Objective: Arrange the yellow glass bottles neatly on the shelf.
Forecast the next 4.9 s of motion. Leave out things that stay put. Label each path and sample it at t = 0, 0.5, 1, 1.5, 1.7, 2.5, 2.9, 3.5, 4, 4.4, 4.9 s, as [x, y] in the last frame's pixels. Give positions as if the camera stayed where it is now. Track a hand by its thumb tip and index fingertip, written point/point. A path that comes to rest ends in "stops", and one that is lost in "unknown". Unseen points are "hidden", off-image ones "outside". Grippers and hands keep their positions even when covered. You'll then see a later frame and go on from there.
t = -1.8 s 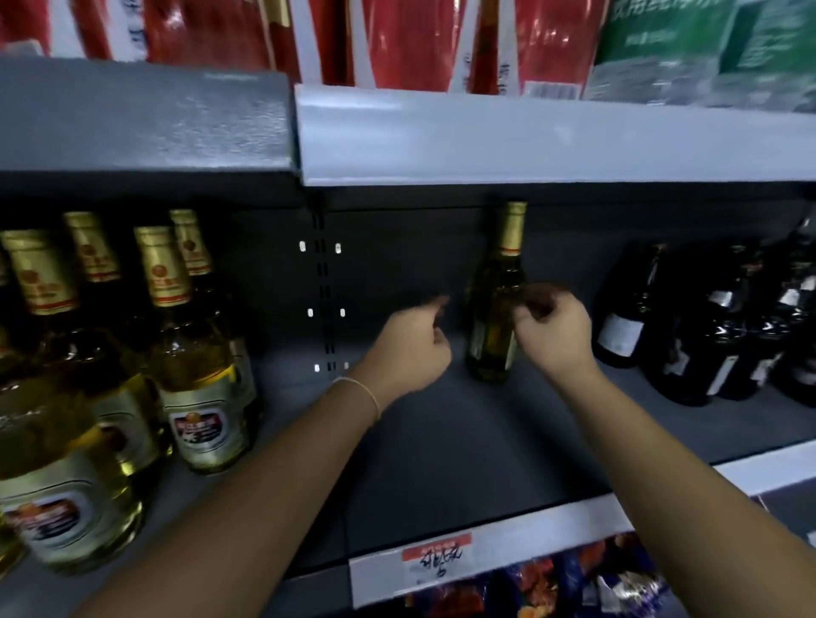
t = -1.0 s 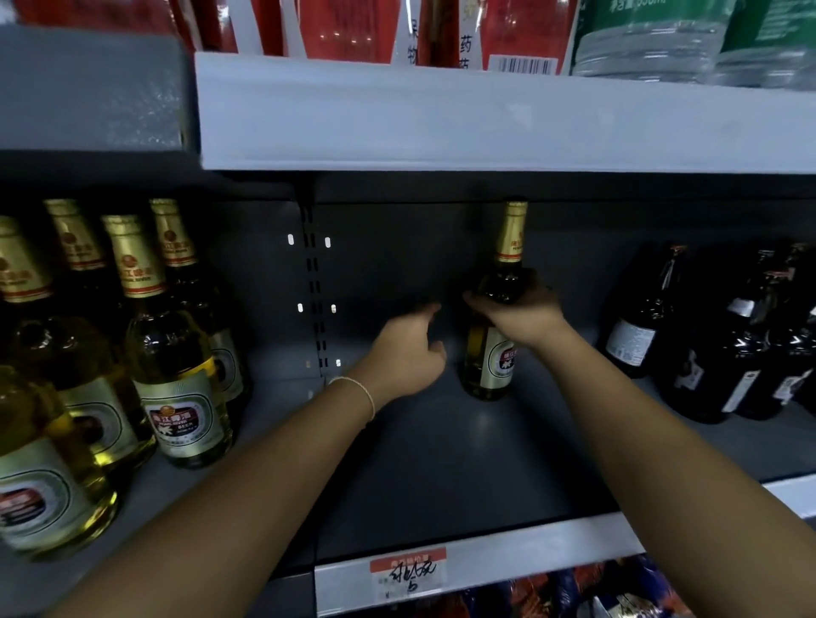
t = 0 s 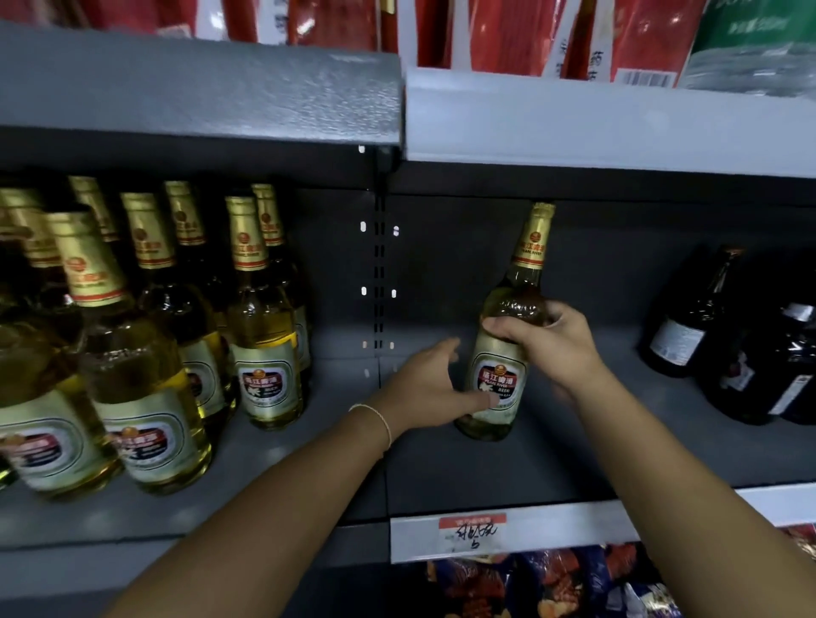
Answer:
yellow glass beer bottle: [509, 342] [382, 359] [265, 370] [253, 374] [249, 369] [258, 364] [254, 364] [255, 364] [248, 363] [239, 378] [239, 378]
left hand: [496, 399]/[453, 334] [376, 462]/[366, 423] [272, 482]/[266, 432] [256, 472]/[242, 421] [252, 464]/[235, 418] [198, 491]/[233, 432] [193, 489]/[223, 435] [193, 487]/[223, 437] [191, 489]/[222, 447] [187, 509]/[207, 487] [415, 470]/[427, 450]
right hand: [486, 328]/[500, 313] [353, 344]/[371, 325] [214, 385]/[252, 345] [195, 393]/[229, 349] [190, 394]/[226, 346] [250, 471]/[265, 412] [253, 467]/[256, 414] [253, 465]/[257, 413] [246, 465]/[254, 413] [285, 440]/[301, 403] [486, 449]/[481, 429]

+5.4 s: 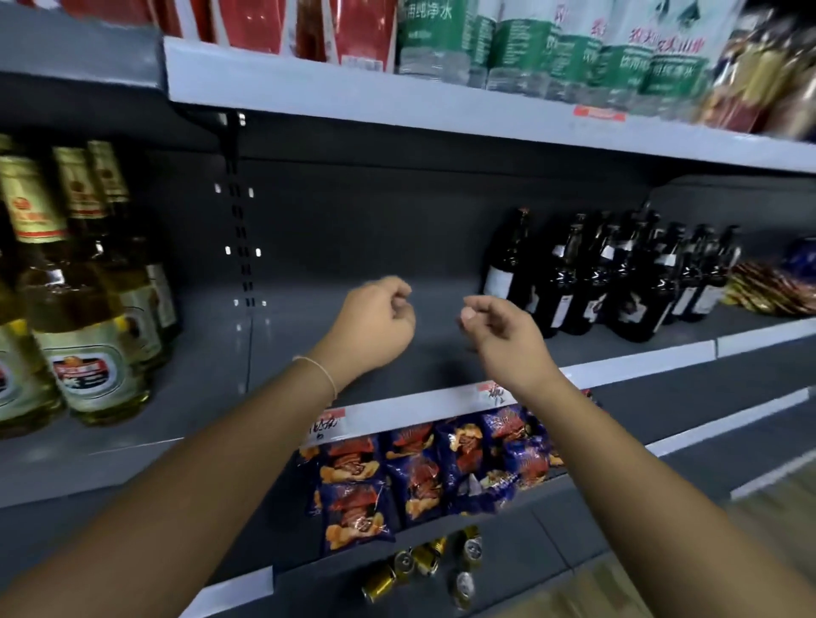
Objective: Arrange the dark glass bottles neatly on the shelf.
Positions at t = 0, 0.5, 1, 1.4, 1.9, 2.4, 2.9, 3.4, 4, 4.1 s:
dark bottle with red cap: [552, 287] [552, 287] [552, 287] [551, 288] [543, 290] [483, 289] [394, 277] [317, 293] [285, 279] [285, 281]
left hand: [400, 305]/[408, 295] [425, 269]/[430, 267] [459, 260]/[462, 259] [496, 261]/[498, 259] [515, 283]/[517, 278] [491, 308]/[478, 285] [418, 297]/[386, 268] [320, 321]/[315, 277] [307, 316]/[284, 291] [304, 312]/[281, 291]
right hand: [464, 312]/[460, 304] [492, 281]/[486, 276] [539, 256]/[548, 250] [569, 242]/[587, 231] [542, 240]/[568, 249] [481, 232]/[503, 242] [381, 210]/[408, 221] [319, 261]/[319, 248] [270, 252]/[289, 244] [269, 252]/[289, 242]

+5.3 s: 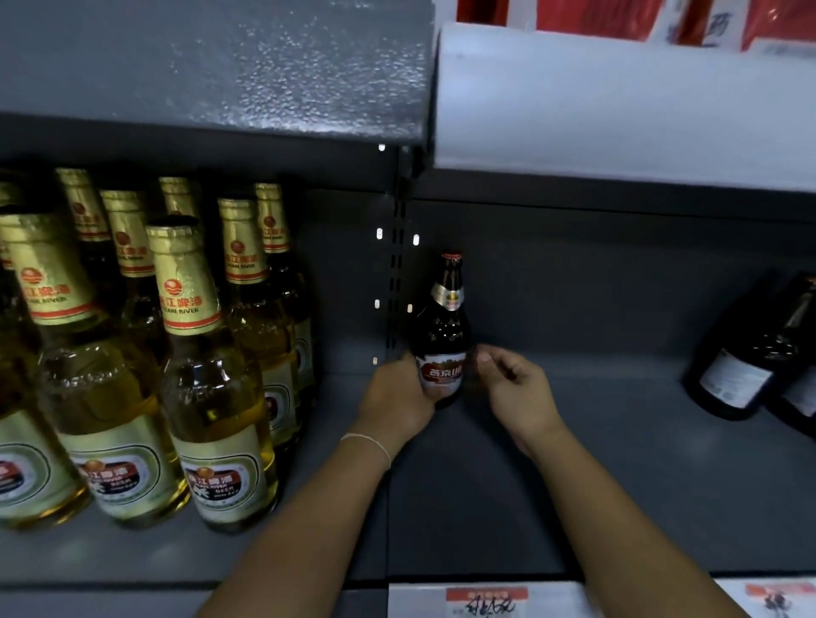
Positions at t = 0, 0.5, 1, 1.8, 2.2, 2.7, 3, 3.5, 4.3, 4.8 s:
dark bottle with orange cap: [752, 357] [752, 357] [757, 356] [720, 376] [644, 382] [508, 399] [464, 402] [452, 391] [448, 382] [451, 381]
left hand: [444, 386]/[426, 368] [581, 327]/[564, 319] [695, 314]/[703, 284] [682, 362]/[673, 332] [663, 421]/[628, 381] [536, 445]/[518, 407] [483, 448]/[467, 415] [455, 432]/[448, 391] [440, 410]/[437, 375] [411, 372]/[414, 377]
right hand: [481, 356]/[470, 350] [649, 331]/[638, 321] [799, 315]/[794, 306] [723, 324]/[746, 334] [641, 314]/[678, 323] [496, 329]/[534, 340] [469, 331]/[499, 364] [472, 457]/[465, 424] [453, 441]/[456, 405] [473, 426]/[478, 408]

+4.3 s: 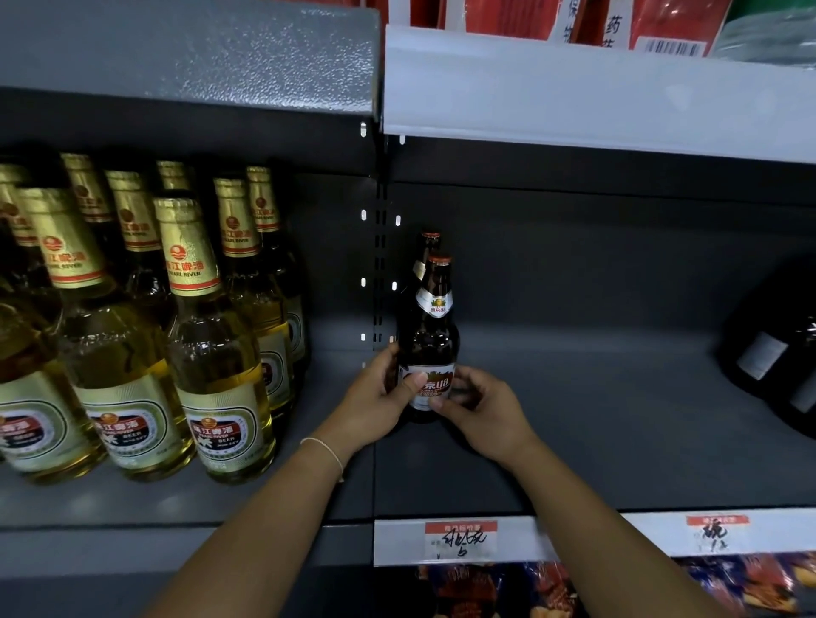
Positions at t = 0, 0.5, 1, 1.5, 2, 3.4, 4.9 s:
dark bottle with green cap: outside outside outside outside outside [568, 388] [440, 402]
left hand: [421, 375]/[419, 344] [393, 338]/[397, 342] [604, 311]/[606, 299] [803, 303]/[778, 277] outside [594, 443]/[563, 379] [443, 459]/[430, 395]
right hand: [434, 404]/[438, 372] [452, 389]/[457, 375] [604, 349]/[600, 350] outside outside [575, 316]/[606, 318] [432, 356]/[453, 338]

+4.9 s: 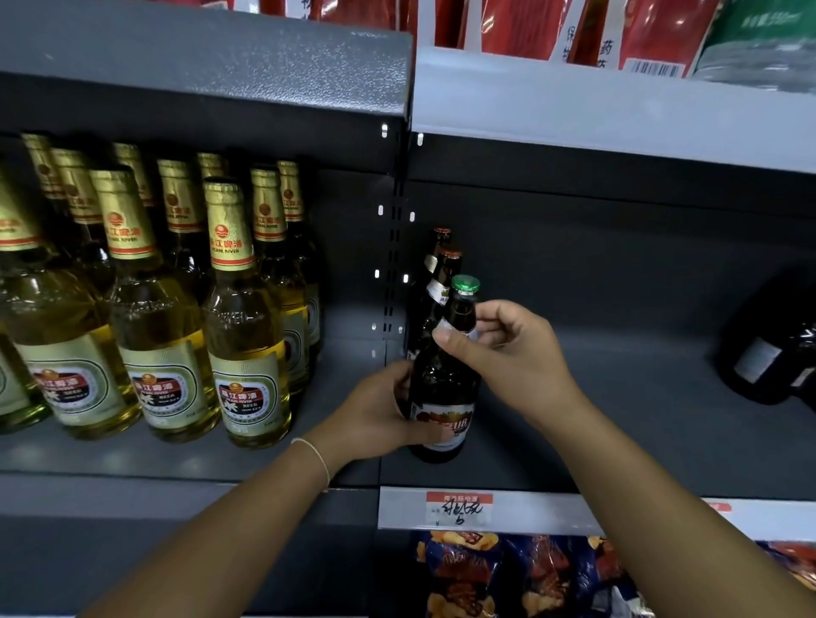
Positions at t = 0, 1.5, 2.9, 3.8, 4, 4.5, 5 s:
dark bottle with green cap: [771, 347] [771, 347] [782, 346] [659, 349] [608, 349] [528, 341] [503, 327]
left hand: [446, 433]/[436, 377] [508, 381]/[517, 381] [760, 313]/[762, 288] [699, 400]/[664, 358] [656, 401]/[603, 351] [555, 381]/[519, 350] [525, 365]/[490, 339]
right hand: [440, 335]/[459, 321] [527, 346]/[514, 353] [815, 312]/outside [666, 302]/[697, 311] [612, 298]/[639, 307] [533, 297]/[551, 306] [506, 312]/[519, 294]

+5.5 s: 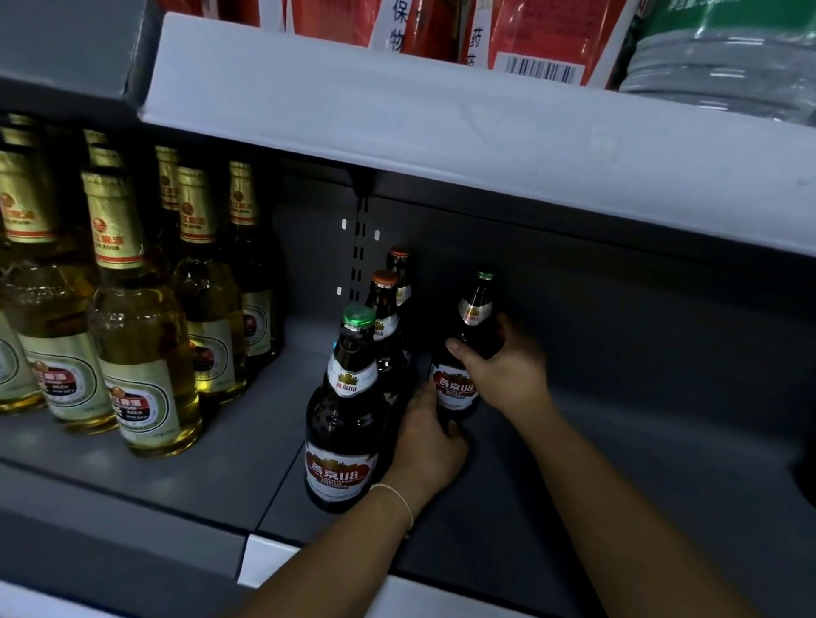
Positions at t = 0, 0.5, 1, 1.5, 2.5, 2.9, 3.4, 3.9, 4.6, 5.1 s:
dark bottle with blue cap: outside outside outside outside outside outside outside [618, 430] [468, 396] [453, 401]
left hand: [452, 424]/[443, 377] [453, 420]/[429, 372] [451, 424]/[440, 383] [624, 427]/[628, 380] outside outside outside [638, 525]/[608, 454] [476, 452]/[444, 401] [452, 469]/[435, 401]
right hand: [449, 339]/[479, 319] [443, 335]/[469, 323] [466, 344]/[490, 321] [715, 389]/[718, 374] outside outside outside [665, 385]/[667, 365] [468, 355]/[474, 330] [445, 356]/[454, 324]

